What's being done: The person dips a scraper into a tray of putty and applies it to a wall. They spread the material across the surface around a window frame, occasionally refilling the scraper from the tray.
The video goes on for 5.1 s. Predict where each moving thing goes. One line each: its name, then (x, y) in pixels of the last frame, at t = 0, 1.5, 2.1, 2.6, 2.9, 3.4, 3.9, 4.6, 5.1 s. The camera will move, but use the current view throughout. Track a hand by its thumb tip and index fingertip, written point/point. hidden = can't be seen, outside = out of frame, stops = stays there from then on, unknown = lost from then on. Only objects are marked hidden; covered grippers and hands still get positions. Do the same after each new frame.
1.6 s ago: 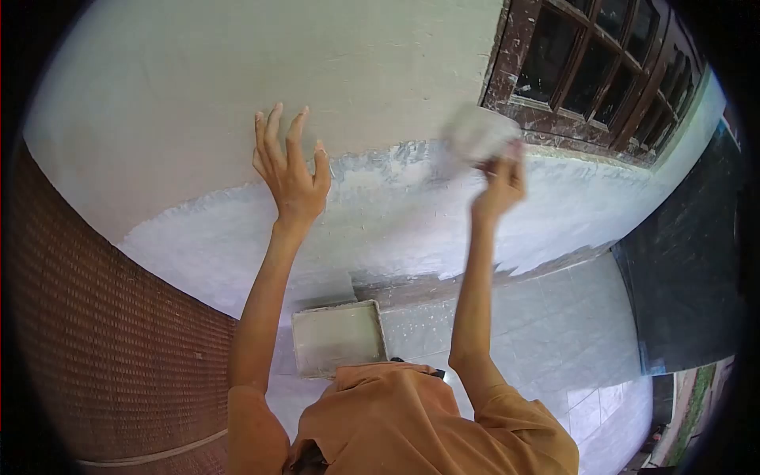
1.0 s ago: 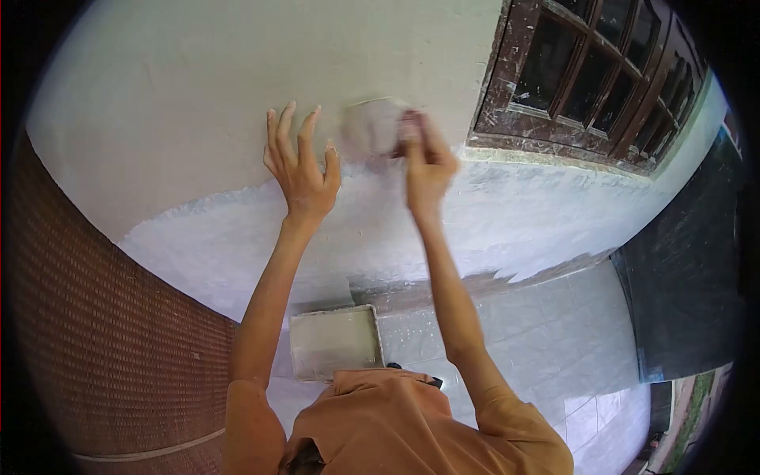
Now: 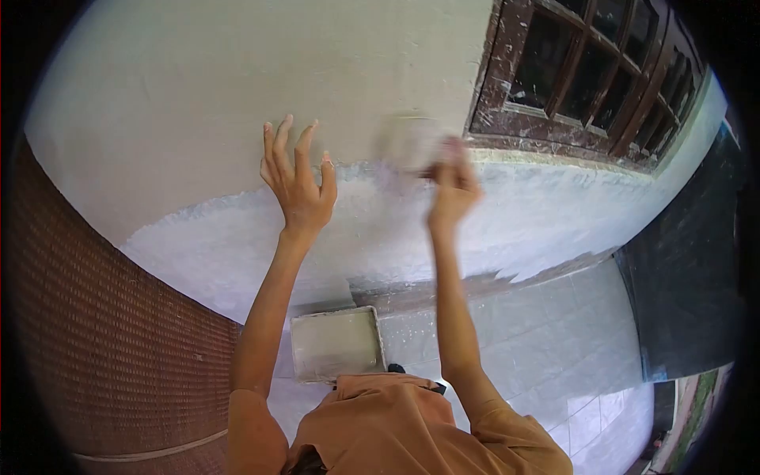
putty-covered red scraper: (416, 145) (361, 300) (334, 369) (325, 371) (324, 375) (336, 363) (326, 345) (297, 347) (319, 325)
right hand: (442, 155)/(450, 137) (374, 305)/(383, 291) (340, 363)/(336, 357) (330, 368)/(324, 364) (328, 372)/(322, 369) (338, 354)/(334, 347) (336, 351)/(335, 339) (309, 365)/(310, 344) (334, 342)/(328, 324)

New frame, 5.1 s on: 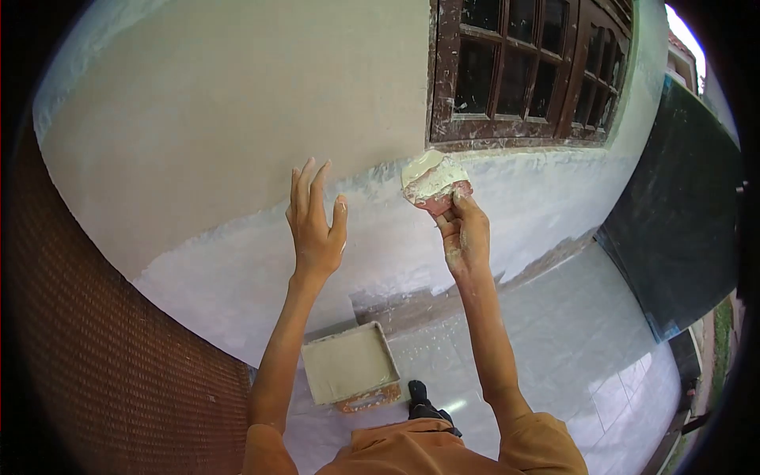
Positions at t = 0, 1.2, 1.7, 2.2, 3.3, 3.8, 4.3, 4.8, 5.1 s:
putty-covered red scraper: (435, 182) (389, 114) (396, 87) (438, 69) (405, 96) (448, 101) (425, 90) (386, 85) (438, 75)
left hand: (340, 198)/(325, 164) (347, 169)/(333, 144) (335, 130)/(330, 97) unknown
right hand: (456, 193)/(443, 181) (391, 148)/(376, 129) (417, 79)/(419, 66) (458, 65)/(463, 54) (427, 90)/(432, 78) (467, 99)/(472, 87) (449, 88)/(453, 76) (409, 77)/(413, 64) (458, 76)/(461, 63)

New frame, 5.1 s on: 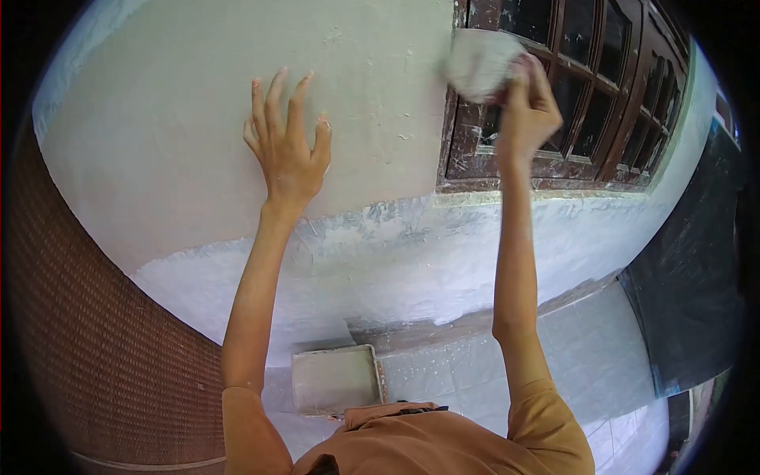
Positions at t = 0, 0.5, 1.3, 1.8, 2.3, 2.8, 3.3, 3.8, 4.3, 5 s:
putty-covered red scraper: (486, 65) (438, 108) (450, 121) (461, 174) (333, 357) (322, 403) (316, 406) (318, 409) (317, 409) (313, 378)
right hand: (514, 69)/(518, 54) (466, 108)/(472, 91) (477, 120)/(482, 104) (485, 176)/(491, 160) (339, 351)/(346, 341) (326, 399)/(322, 394) (321, 405)/(315, 401) (321, 406)/(315, 403) (320, 406)/(315, 404) (321, 378)/(318, 370)

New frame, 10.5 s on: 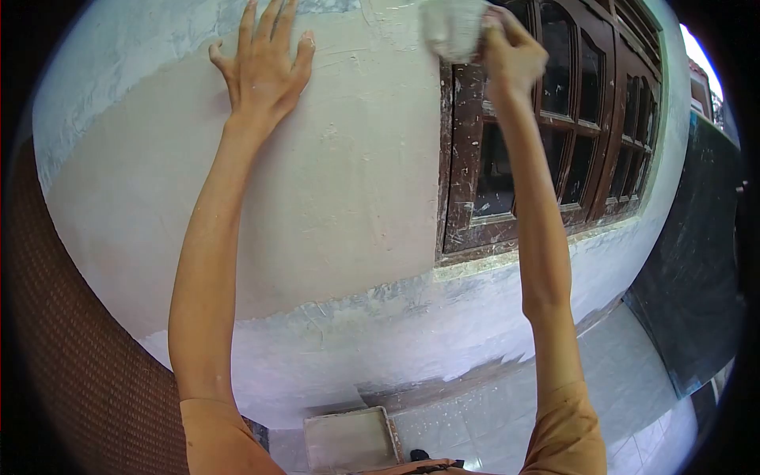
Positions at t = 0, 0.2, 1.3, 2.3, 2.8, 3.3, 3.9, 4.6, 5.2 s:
putty-covered red scraper: (456, 28) (426, 27) (407, 15) (476, 23) (412, 44) (477, 30) (415, 14) (456, 18) (438, 26)
right hand: (482, 15)/(480, 4) (465, 9)/outside outside (506, 18)/(504, 4) (444, 29)/(448, 18) (505, 21)/(507, 10) outside outside (477, 9)/outside

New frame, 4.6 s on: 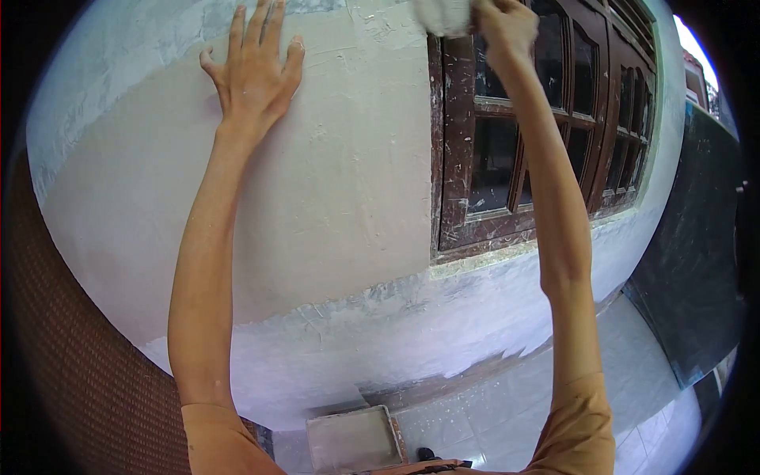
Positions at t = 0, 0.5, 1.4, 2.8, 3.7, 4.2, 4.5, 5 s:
putty-covered red scraper: (444, 13) (426, 21) (420, 52) (340, 464) (339, 465) (339, 450) (301, 404) (409, 192)
left hand: (289, 49)/(265, 8) (293, 48)/(269, 7) (287, 54)/(264, 13) outside outside (303, 467)/(315, 465) (262, 409)/(274, 393) (247, 221)/(241, 175)
right hand: outside (465, 3)/outside (459, 27)/(462, 15) (344, 460)/(339, 456) (343, 459)/(336, 458) (344, 447)/(341, 440) (314, 412)/(312, 395) (454, 198)/(432, 176)

